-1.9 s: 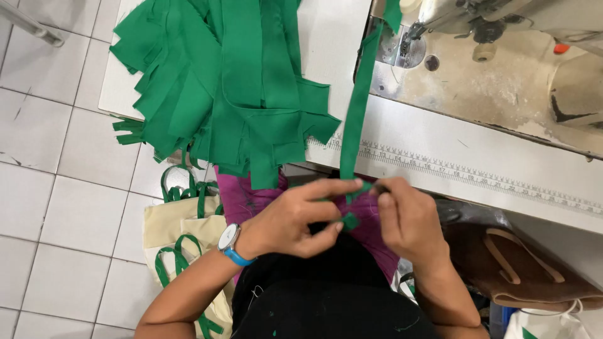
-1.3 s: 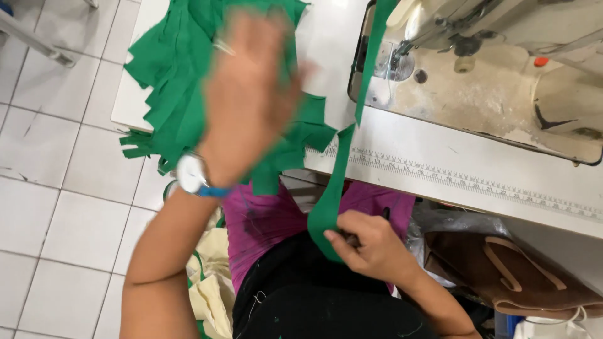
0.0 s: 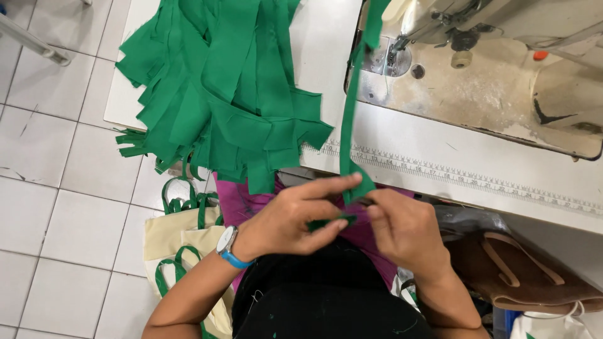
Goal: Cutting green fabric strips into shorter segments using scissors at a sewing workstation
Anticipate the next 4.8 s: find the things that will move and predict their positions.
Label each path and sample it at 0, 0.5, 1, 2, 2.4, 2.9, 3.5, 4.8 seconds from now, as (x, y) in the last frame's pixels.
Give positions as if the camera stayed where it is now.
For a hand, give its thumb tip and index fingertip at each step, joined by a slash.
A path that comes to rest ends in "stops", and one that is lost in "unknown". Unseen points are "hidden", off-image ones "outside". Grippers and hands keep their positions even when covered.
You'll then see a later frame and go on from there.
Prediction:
black scissors: (369, 201) (362, 227) (351, 222) (372, 176) (434, 171) (425, 195) (439, 182) (419, 194)
long chain of green fabric strips: (351, 108) (353, 129) (337, 126) (362, 138) (354, 143) (353, 102) (331, 133) (346, 108)
left hand: (346, 222)/(343, 221) (267, 47)/(262, 43) (330, 197)/(314, 196) (333, 277)/(325, 267) (334, 279)/(316, 272) (354, 201)/(348, 194) (322, 285)/(334, 283) (323, 207)/(340, 155)
right hand: (367, 206)/(360, 196) (337, 224)/(345, 228) (356, 226)/(342, 218) (373, 182)/(371, 173) (353, 151)/(369, 148) (361, 196)/(364, 184) (361, 162)/(373, 152) (344, 190)/(349, 183)

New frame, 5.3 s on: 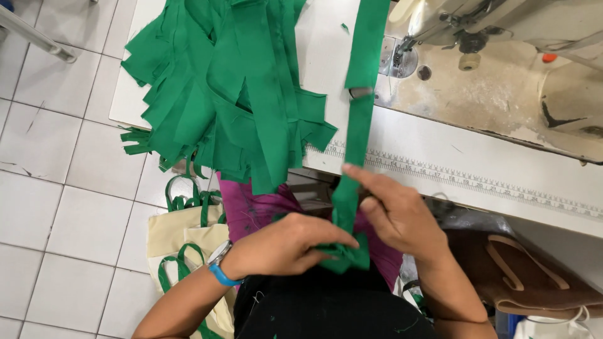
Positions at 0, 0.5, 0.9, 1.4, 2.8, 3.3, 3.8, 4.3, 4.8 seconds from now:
black scissors: hidden hidden hidden (364, 211) hidden (364, 211) (379, 194) (379, 225) (378, 213)
long chain of green fabric strips: (359, 122) (360, 131) (337, 119) (359, 114) (349, 122) (361, 113) (366, 135) (358, 114) (363, 113)
left hand: (334, 258)/(357, 242) outside (336, 180)/(323, 176) (349, 221)/(337, 217) (343, 193)/(330, 195) (350, 228)/(340, 226) (348, 298)/(340, 292) (374, 158)/(330, 147) (345, 224)/(341, 223)
right hand: (363, 200)/(341, 164) (341, 247)/(323, 212) (375, 240)/(350, 230) (356, 214)/(360, 204) (350, 256)/(328, 239) (358, 215)/(365, 206) (356, 193)/(364, 202) (334, 224)/(349, 231) (368, 216)/(375, 206)

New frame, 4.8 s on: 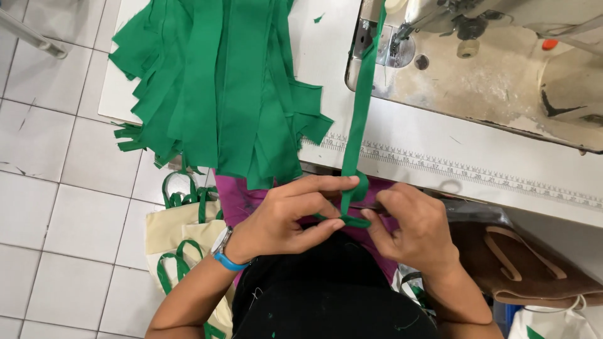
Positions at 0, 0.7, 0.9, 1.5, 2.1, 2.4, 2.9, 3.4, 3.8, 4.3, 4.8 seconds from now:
black scissors: (377, 207) (366, 204) (374, 204) (363, 230) (387, 215) (369, 203) (377, 181) (369, 220) (370, 222) (370, 219) (380, 224)
long chain of green fabric strips: (361, 105) (340, 100) (358, 122) (351, 113) (345, 86) (350, 99) (360, 108) (360, 120) (359, 111) (360, 105) (360, 91)
pile of green fabric strips: (219, 83) (219, 83) (219, 83) (219, 83) (219, 83) (219, 83) (219, 83) (219, 83) (219, 83) (219, 83) (200, 53)
left hand: (344, 219)/(340, 218) (338, 213)/(335, 209) (342, 262)/(341, 261) (367, 158)/(331, 142) (329, 169)/(336, 162) (342, 212)/(339, 209) (347, 255)/(339, 250) (281, 18)/outside (307, 93)/(275, 73) (262, 37)/(259, 40) outside
right hand: (367, 210)/(374, 200) (363, 211)/(361, 195) (351, 203)/(353, 202) (322, 236)/(333, 239) (390, 213)/(369, 214) (366, 208)/(368, 200) (376, 190)/(367, 183) (345, 216)/(348, 211) (347, 218)/(350, 218) (349, 216)/(352, 216) (338, 229)/(339, 227)

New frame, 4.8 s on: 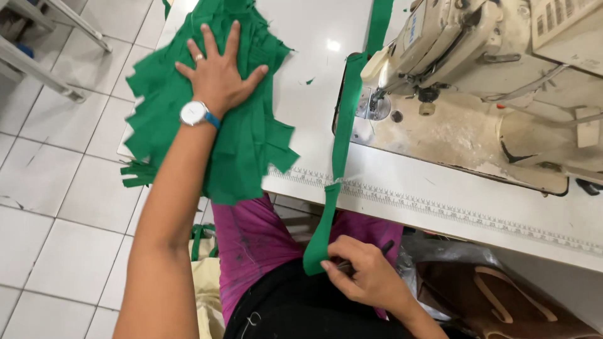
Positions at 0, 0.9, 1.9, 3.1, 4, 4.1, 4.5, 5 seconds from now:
black scissors: (363, 259) (343, 230) (354, 244) (356, 212) (355, 261) (350, 266) (352, 263) (360, 226)
long chain of green fabric strips: (342, 141) (327, 144) (341, 154) (347, 168) (350, 154) (351, 157) (327, 162) (342, 149)
pile of green fabric strips: (209, 108) (203, 121) stops
left hand: (266, 67)/(236, 21) (313, 247)/(308, 245) unknown
right hand: (324, 264)/(325, 262) (340, 236)/(341, 226) (319, 239)/(329, 244) (345, 218)/(346, 215) (315, 263)/(331, 268) (309, 270)/(318, 270) (317, 282)/(312, 261) (351, 226)/(351, 218)

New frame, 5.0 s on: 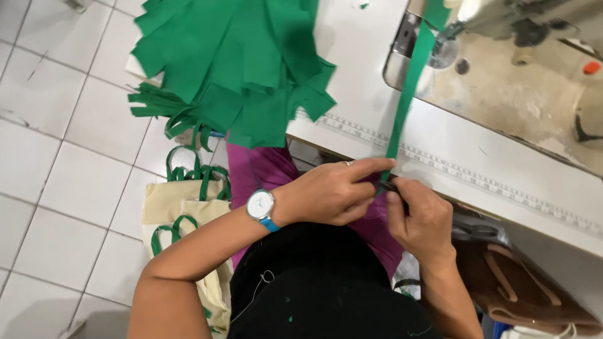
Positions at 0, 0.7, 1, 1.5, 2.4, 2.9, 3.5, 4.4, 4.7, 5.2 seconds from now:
black scissors: (400, 191) (377, 207) (372, 225) (394, 182) (370, 218) (387, 196) (364, 193) (375, 211) (374, 223) (441, 209)
long chain of green fabric strips: (406, 99) (395, 105) (395, 106) (414, 85) (394, 90) (396, 98) (391, 97) (418, 85) (415, 86) (421, 41)
right hand: (391, 190)/(391, 182) (352, 204)/(361, 216) (337, 229)/(341, 230) (386, 185)/(393, 179) (329, 221)/(338, 220) (372, 199)/(380, 187) (373, 193)/(367, 185) (359, 207)/(349, 201) (345, 217)/(332, 212) (445, 208)/(420, 206)

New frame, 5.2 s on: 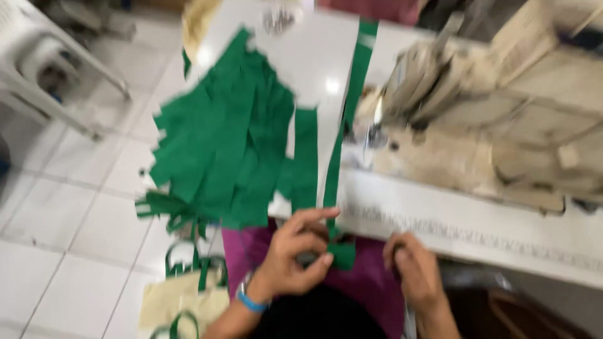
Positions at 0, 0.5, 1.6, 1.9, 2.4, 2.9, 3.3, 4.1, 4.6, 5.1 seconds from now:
black scissors: (398, 256) (361, 247) (381, 257) (370, 267) (359, 259) (348, 251) (360, 255) (362, 248) (364, 251) (360, 276)
long chain of green fabric strips: (339, 141) (346, 168) (360, 178) (354, 180) (335, 170) (338, 173) (348, 186) (350, 173) (353, 188) (345, 183)
left hand: (330, 257)/(322, 257) (350, 258)/(341, 261) (305, 154)/(310, 144) (271, 98)/(253, 77) (326, 248)/(321, 248) (333, 263)/(328, 265) (323, 267)/(323, 268) (338, 260)/(335, 258) (335, 297)/(332, 297) (348, 213)/(331, 202)
right hand: (398, 254)/(384, 257) (359, 252)/(358, 242) (360, 253)/(363, 255) (338, 265)/(342, 263) (363, 260)/(350, 255) (353, 252)/(348, 248) (337, 250)/(346, 257) (352, 251)/(357, 242) (346, 247)/(354, 256) (319, 281)/(329, 282)

